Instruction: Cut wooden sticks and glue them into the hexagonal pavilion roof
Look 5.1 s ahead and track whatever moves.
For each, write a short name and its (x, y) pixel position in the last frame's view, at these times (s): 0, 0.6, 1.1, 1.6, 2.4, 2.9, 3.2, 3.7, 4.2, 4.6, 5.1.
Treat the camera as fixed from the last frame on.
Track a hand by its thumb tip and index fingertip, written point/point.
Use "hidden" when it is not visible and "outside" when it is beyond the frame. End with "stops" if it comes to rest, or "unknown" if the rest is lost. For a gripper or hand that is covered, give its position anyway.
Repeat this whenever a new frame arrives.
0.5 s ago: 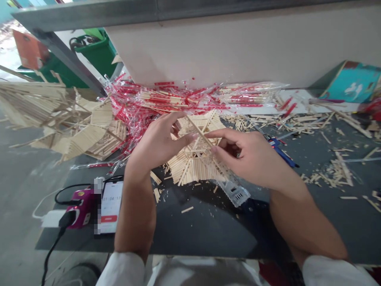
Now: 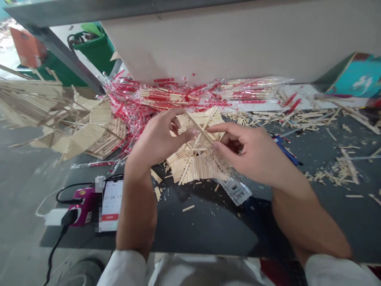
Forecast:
clear plastic ruler: (225, 174) (224, 173) (225, 173) (224, 174) (225, 172) (224, 175) (224, 175) (224, 174) (224, 173) (223, 172) (163, 118)
thin wooden stick: (200, 130) (200, 129) (200, 129) (200, 129) (206, 136) (205, 136) (205, 136) (205, 136) (204, 135) (201, 132) (200, 133)
left hand: (195, 133)/(188, 113) (195, 132)/(188, 112) (196, 132)/(188, 112) (196, 133)/(187, 108) (199, 132)/(198, 116) (198, 132)/(198, 115) (199, 133)/(199, 116) (199, 133)/(199, 115) (199, 133)/(198, 114) (198, 133)/(197, 113) (180, 120)/(181, 107)
right hand: (213, 145)/(206, 135) (213, 145)/(206, 137) (212, 146)/(206, 141) (214, 146)/(209, 146) (215, 143)/(206, 143) (213, 145)/(207, 140) (214, 146)/(206, 140) (213, 144)/(202, 136) (214, 145)/(201, 131) (212, 141)/(201, 139) (211, 141)/(201, 138)

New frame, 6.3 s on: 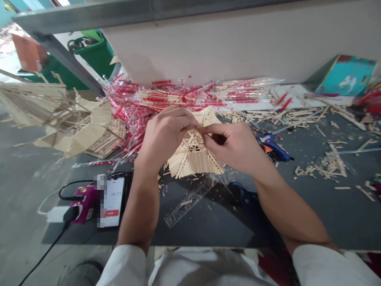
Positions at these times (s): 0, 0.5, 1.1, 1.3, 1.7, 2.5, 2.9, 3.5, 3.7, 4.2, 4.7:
blue hot glue gun: (272, 145) (272, 145) (272, 145) (272, 145) (272, 145) (272, 145) (272, 145) (275, 137) (276, 136) (283, 97) (236, 101)
left hand: (191, 124)/(201, 128) (187, 125)/(199, 128) (184, 127)/(198, 131) (184, 128)/(197, 130) (185, 129)/(200, 128) (199, 149)/(201, 131) stops
right hand: (203, 136)/(197, 140) (205, 137)/(194, 137) (208, 144)/(200, 141) (209, 145)/(202, 147) (208, 146)/(202, 149) (206, 148)/(199, 150) (267, 142)/(270, 128) unknown

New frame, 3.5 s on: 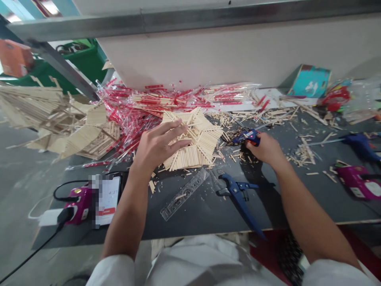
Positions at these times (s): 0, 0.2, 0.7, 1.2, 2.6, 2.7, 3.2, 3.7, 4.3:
blue hot glue gun: (253, 131) (254, 131) (247, 96) (215, 99) (211, 102) (210, 102) (205, 97) stops

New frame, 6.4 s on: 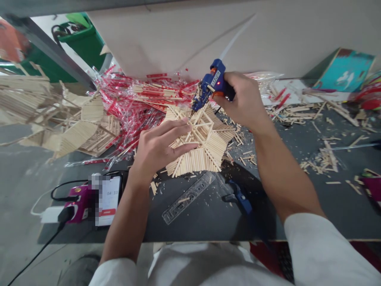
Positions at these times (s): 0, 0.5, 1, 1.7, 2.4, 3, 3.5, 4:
blue hot glue gun: (212, 83) (209, 81) (206, 78) (241, 78) (267, 136) stops
right hand: (212, 97)/(214, 90) (209, 95)/(210, 86) (204, 90)/(208, 84) (231, 95)/(240, 93) (240, 146)/(239, 142) (211, 150)/(207, 150) (211, 150)/(211, 154) (208, 149)/(212, 152)

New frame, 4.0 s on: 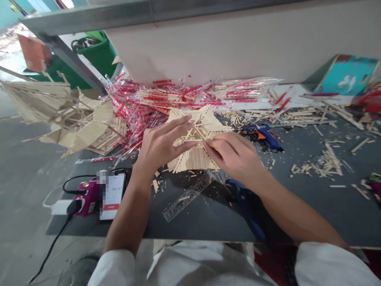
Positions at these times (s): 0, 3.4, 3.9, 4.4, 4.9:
left hand: (196, 145)/(197, 125) (182, 128)/(183, 119) (175, 115)/(177, 111) (178, 115)/(180, 110) (176, 118)/(181, 109)
right hand: (206, 147)/(209, 149) (249, 207)/(226, 229) (217, 149)/(207, 140) (209, 147)/(199, 139) (204, 148)/(199, 140)

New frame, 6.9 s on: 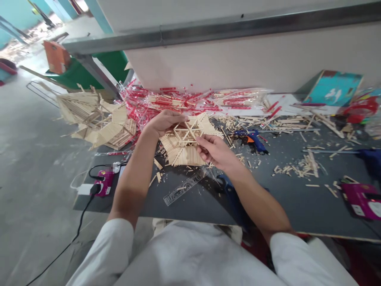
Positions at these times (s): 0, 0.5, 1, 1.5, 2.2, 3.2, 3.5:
left hand: (188, 119)/(188, 123) (187, 120)/(188, 123) (190, 126)/(190, 119) (191, 127)/(190, 120) (179, 122)/(176, 118) (167, 166)/(168, 160) (176, 172)/(172, 167)
right hand: (193, 137)/(200, 145) (190, 137)/(199, 143) (190, 138)/(202, 143) (189, 137)/(203, 143) (210, 141)/(207, 145) (252, 204)/(265, 185) (267, 199)/(289, 183)

